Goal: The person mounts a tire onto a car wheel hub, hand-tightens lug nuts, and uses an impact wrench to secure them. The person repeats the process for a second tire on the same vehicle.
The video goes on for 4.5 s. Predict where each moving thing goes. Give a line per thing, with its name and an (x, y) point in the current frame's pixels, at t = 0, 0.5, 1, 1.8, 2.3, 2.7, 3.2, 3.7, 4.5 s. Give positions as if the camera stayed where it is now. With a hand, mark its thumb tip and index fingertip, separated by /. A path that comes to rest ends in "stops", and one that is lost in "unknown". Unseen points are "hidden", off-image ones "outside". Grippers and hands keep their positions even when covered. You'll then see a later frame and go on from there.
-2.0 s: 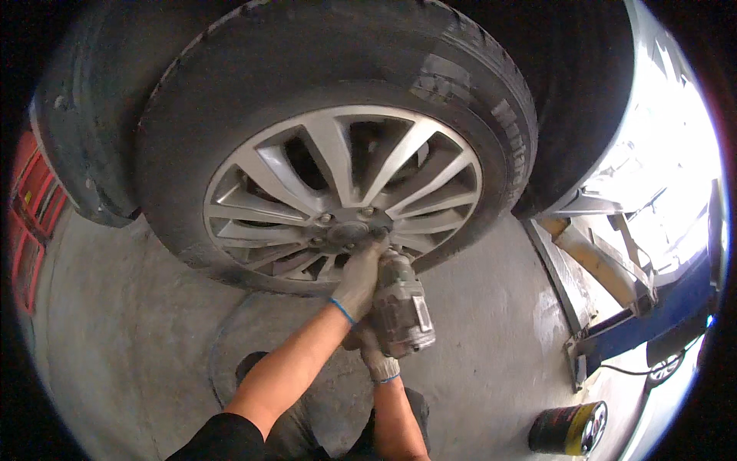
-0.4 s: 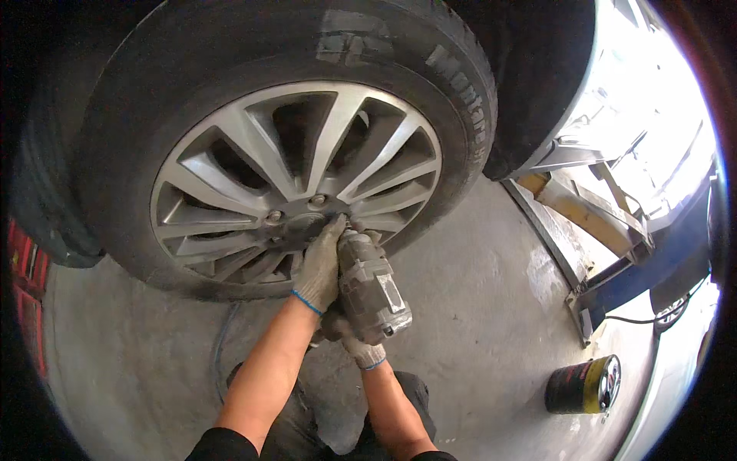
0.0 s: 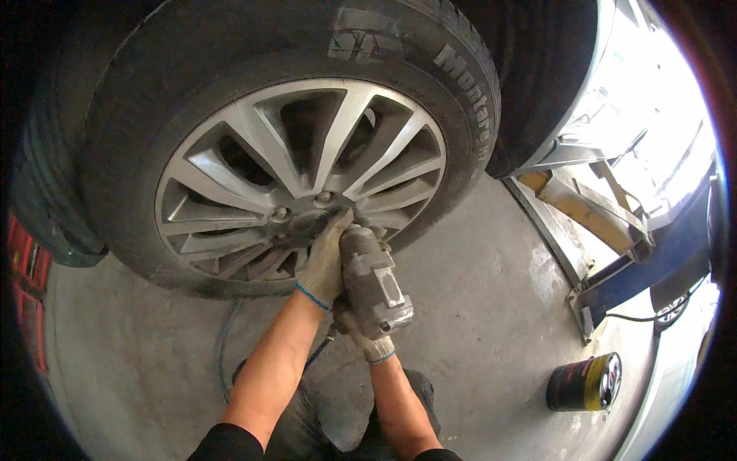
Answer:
grey pneumatic impact wrench: (372, 284) (368, 281) (354, 275) (372, 280) (368, 279) (348, 319) (322, 304) (311, 304) (323, 286)
left hand: (344, 209)/(370, 221) (347, 207)/(369, 222) (333, 199)/(352, 212) (348, 211)/(372, 222) (342, 210)/(371, 222) (322, 253)/(342, 262) (284, 239)/(301, 245) (279, 236)/(305, 240) (281, 213)/(309, 221)
right hand: (336, 307)/(339, 289) (350, 337)/(361, 324) (368, 323)/(353, 329) (335, 306)/(340, 286) (339, 301)/(346, 283) (316, 328)/(321, 301) (281, 333)/(285, 314) (294, 319)/(293, 308) (291, 321)/(297, 302)

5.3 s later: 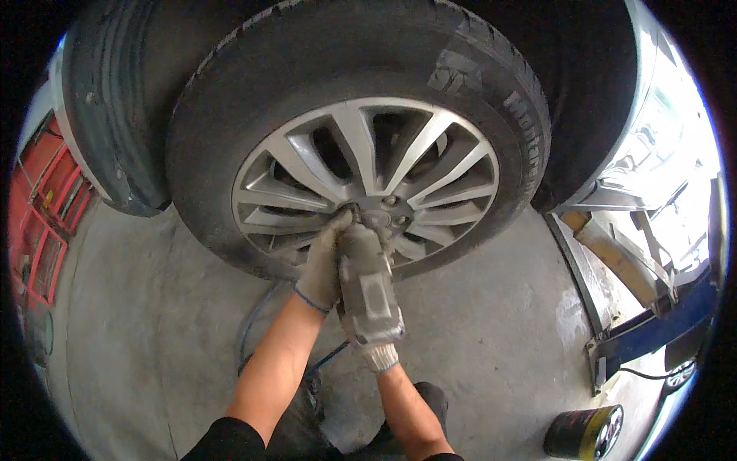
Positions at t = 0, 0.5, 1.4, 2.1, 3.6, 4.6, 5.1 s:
grey pneumatic impact wrench: (367, 286) (412, 275) (407, 294) (386, 309) (388, 301) (300, 389) hidden
blue air hose: (249, 323) (249, 323) (249, 323) (249, 323) (249, 323) (148, 435) hidden
left hand: (352, 215)/(381, 228) (390, 202)/(414, 214) (397, 225)/(418, 241) (379, 245)/(391, 257) (378, 239)/(393, 255) (293, 286)/(299, 302) unknown
right hand: (346, 311)/(351, 293) (371, 298)/(377, 281) (362, 316)/(372, 297) (340, 326)/(350, 317) (355, 316)/(364, 297) (287, 394)/(294, 380) (245, 460)/(260, 424)

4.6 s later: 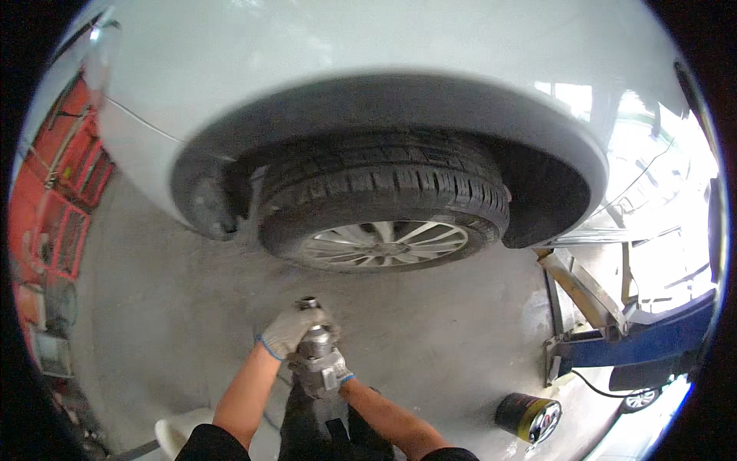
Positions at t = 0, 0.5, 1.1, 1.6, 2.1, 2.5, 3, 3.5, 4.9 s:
grey pneumatic impact wrench: (318, 360) (83, 409) (46, 340) (87, 308) (87, 196) (111, 125) (156, 67) (215, 28) (291, 18)
blue air hose: (227, 389) (203, 435) (151, 172) (189, 97) (205, 94) (199, 105) (194, 79) (244, 39) (284, 20)
left hand: (320, 316)/(323, 322) (52, 375)/(56, 367) (36, 325)/(40, 322) (77, 296)/(82, 296) (88, 189)/(90, 191) (116, 121)/(117, 123) (164, 63)/(165, 65) (223, 27)/(224, 28) (301, 16)/(302, 23)
right hand: (305, 359)/(310, 349) (287, 403)/(294, 381) (148, 285)/(159, 279) (135, 180)/(145, 181) (173, 126)/(181, 128) (203, 103)/(209, 106) (224, 55)/(229, 60) (248, 38)/(251, 43) (284, 20)/(289, 23)

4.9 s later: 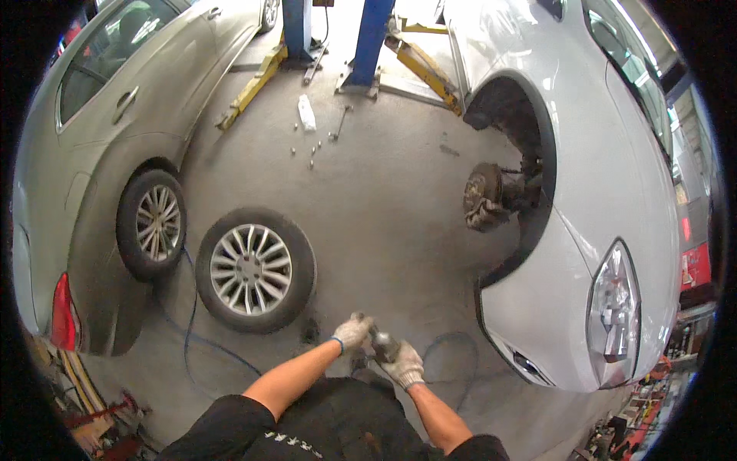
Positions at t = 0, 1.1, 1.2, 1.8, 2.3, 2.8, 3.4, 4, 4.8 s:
grey pneumatic impact wrench: (385, 346) (400, 300) (398, 294) (405, 296) (399, 293) stops
tire on silver alloy rim: (254, 270) (254, 270) (254, 270) (254, 270) (254, 270) (258, 270) (265, 275) (238, 254) (290, 196)
blue air hose: (225, 352) (442, 225) (438, 226) (440, 238) (359, 201) stops
small metal wrench socket: hidden (393, 281) (391, 275) (390, 265) stops
left hand: (370, 319)/(365, 317) (308, 311)/(302, 316) (309, 323)/(301, 328) (312, 316)/(304, 324) (264, 320)/(260, 331) (174, 350)/(181, 353) (174, 375)/(178, 379) (225, 286)/(197, 276) (234, 219)/(230, 189)
right hand: (380, 361)/(398, 348) (399, 313)/(412, 304) (400, 308)/(410, 301) (406, 301)/(412, 301) (344, 300)/(347, 298) (258, 316)/(266, 312) (259, 305)/(269, 304) (227, 217)/(239, 207) (327, 160)/(340, 156)

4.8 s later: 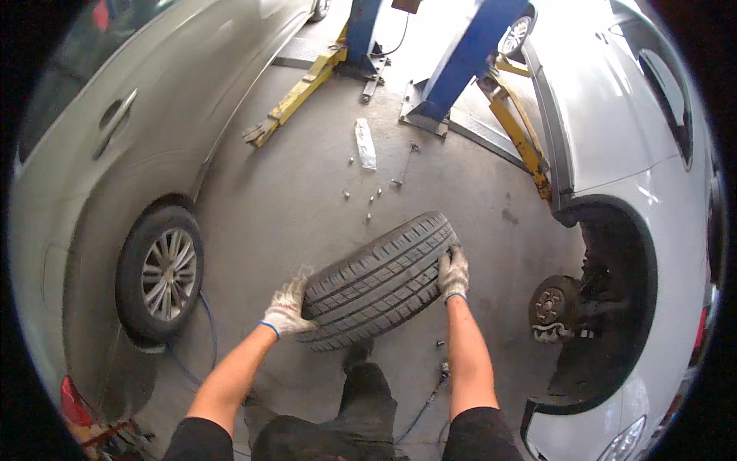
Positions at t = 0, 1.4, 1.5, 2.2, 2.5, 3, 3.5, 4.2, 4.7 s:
tire on silver alloy rim: (378, 282) (444, 214) (445, 215) (442, 208) (444, 212) (444, 210) (432, 222) (433, 258) (437, 271)
left hand: (316, 327)/(304, 277) (278, 143)/(270, 140) (266, 138)/(259, 137) (296, 75)/(293, 75) (304, 77)/(296, 81) (400, 119)/(398, 120) (442, 171)/(440, 154) (429, 212)/(432, 187) (493, 242)/(510, 239)
right hand: (442, 255)/(454, 249) (483, 217)/(496, 230) (483, 218)/(495, 233) (478, 234)/(485, 256) (475, 234)/(484, 257) (470, 243)/(484, 261) (481, 248)/(493, 260) (499, 303)/(494, 317) (423, 349)/(410, 358)

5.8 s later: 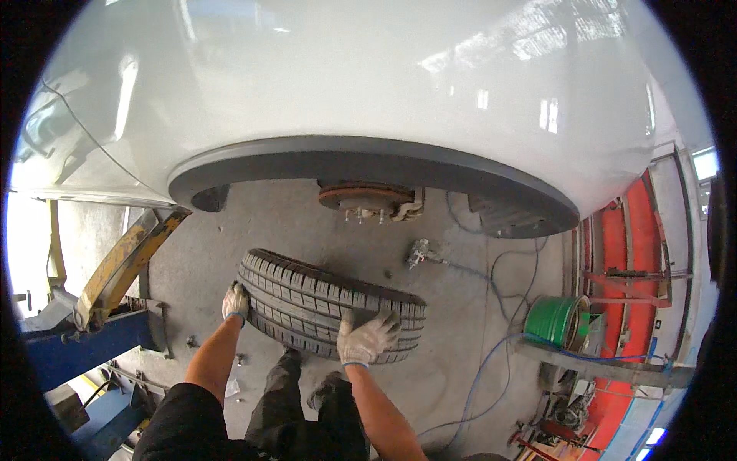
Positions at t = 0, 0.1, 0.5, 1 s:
tire on silver alloy rim: (329, 308) (326, 309) (336, 295) (337, 266)
left hand: (243, 290)/(242, 284) (242, 304)/(241, 300) (264, 300)/(259, 302) (305, 317)/(300, 313)
right hand: (350, 316)/(391, 313) (348, 309)/(388, 300) (390, 280)/(415, 274) (407, 246)/(422, 251)

